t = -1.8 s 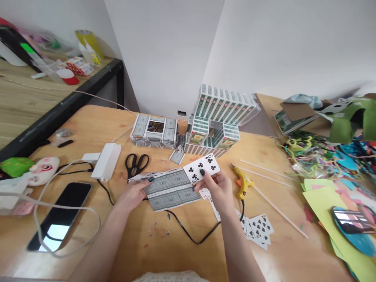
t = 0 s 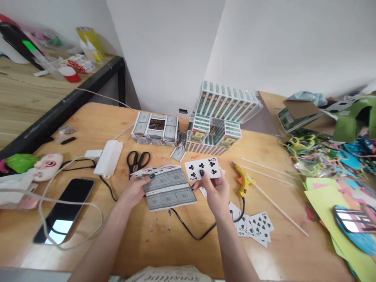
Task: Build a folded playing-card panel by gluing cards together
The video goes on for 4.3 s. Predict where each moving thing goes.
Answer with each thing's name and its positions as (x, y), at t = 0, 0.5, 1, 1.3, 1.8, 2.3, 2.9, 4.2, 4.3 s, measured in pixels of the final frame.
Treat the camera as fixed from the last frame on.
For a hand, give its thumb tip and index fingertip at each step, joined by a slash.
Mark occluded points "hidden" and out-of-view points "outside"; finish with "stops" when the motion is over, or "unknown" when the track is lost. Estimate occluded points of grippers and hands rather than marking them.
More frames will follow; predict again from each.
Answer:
six of clubs card: (203, 169) (199, 169) (198, 171) (198, 174) (198, 178) (197, 178) (196, 176) stops
left hand: (156, 177)/(155, 172) (156, 176)/(156, 171) (156, 175)/(155, 169) (156, 176)/(154, 171) (163, 181)/(161, 172) stops
right hand: (202, 172)/(204, 174) (200, 171)/(201, 173) (199, 172)/(199, 180) (196, 176)/(198, 183) (196, 181)/(197, 183) (193, 181)/(197, 185) (193, 177)/(197, 181) (192, 176)/(199, 188) (191, 176)/(198, 188)

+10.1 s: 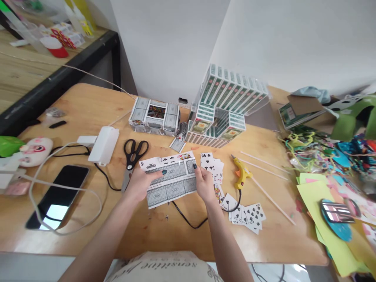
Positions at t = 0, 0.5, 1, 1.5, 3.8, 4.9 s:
grey-backed playing-card panel: (170, 179) (171, 180) (174, 183) (173, 180) (171, 186) (174, 166)
six of clubs card: (191, 166) (191, 167) (193, 170) (194, 167) (180, 157) (194, 160)
left hand: (167, 172)/(162, 161) (166, 172)/(163, 162) (167, 176)/(164, 166) (167, 173)/(162, 163) (164, 158)/(172, 159) (164, 163)/(164, 156)
right hand: (195, 166)/(196, 178) (194, 165)/(189, 159) (196, 166)/(195, 171) (197, 168)/(198, 178) (193, 163)/(195, 162) (189, 173)/(188, 166)

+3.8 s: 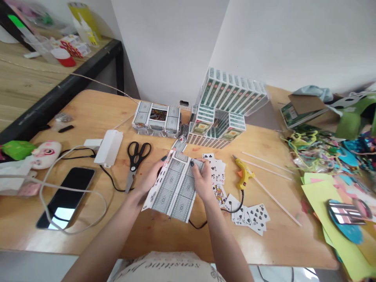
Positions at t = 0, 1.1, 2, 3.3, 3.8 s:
grey-backed playing-card panel: (173, 186) (176, 167) (177, 177) (179, 167) (174, 162)
six of clubs card: (182, 157) (196, 161) hidden hidden hidden
left hand: (166, 159)/(174, 160) (166, 164)/(166, 157) (164, 177)/(163, 173) (161, 168)/(164, 164) (168, 168)/(166, 160)
right hand: (194, 164)/(197, 162) (191, 173)/(190, 167) (195, 179)/(192, 172) (192, 170)/(191, 164) (197, 169)/(195, 161)

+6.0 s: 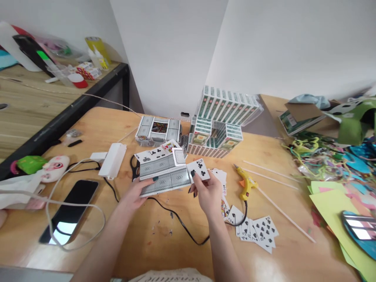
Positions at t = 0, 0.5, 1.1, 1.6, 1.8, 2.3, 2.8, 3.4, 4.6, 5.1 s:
six of clubs card: (179, 157) (186, 158) (198, 159) (201, 162) (201, 163) (200, 160) (199, 160) (197, 156) (197, 160) (201, 162)
five of clubs card: (197, 172) (199, 174) (201, 175) (203, 180) (203, 182) (203, 177) (203, 176) (198, 175) (201, 179) (194, 183)
left hand: (157, 181)/(155, 175) (158, 177)/(156, 170) (162, 179)/(158, 170) (162, 180)/(158, 171) (162, 181)/(159, 171) (160, 179)/(157, 169) (162, 179)/(158, 170) stops
right hand: (194, 173)/(196, 179) (198, 174)/(197, 181) (201, 168)/(201, 164) (209, 171)/(211, 179) (209, 171)/(211, 179) (199, 177)/(199, 175) (197, 178)/(198, 177) (194, 185)/(193, 173) (199, 178)/(185, 173) (196, 178)/(189, 177)

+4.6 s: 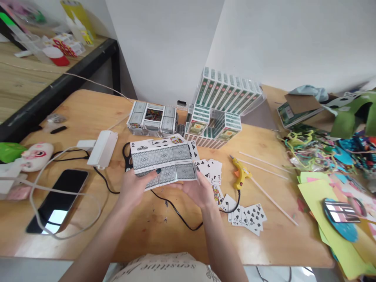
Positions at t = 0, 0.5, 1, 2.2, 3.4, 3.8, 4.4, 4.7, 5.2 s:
grey-backed playing-card panel: (163, 162) (164, 164) (166, 165) (171, 168) (171, 182) (171, 182) (171, 189) (171, 193) (171, 193)
six of clubs card: (193, 150) (197, 152) (201, 154) (202, 148) (180, 150) (169, 146) (174, 152) (176, 156) (176, 157)
five of clubs card: (196, 169) (189, 173) (191, 172) (197, 168) (191, 164) (188, 155) (193, 157) (193, 158) (194, 161)
right hand: (195, 169)/(180, 163) (192, 169)/(184, 167) (195, 168)/(187, 174) (204, 166)/(200, 175) (197, 159)/(195, 162) (188, 165)/(186, 165) (189, 160)/(189, 160) (191, 159)/(192, 167) (188, 164)/(192, 157)

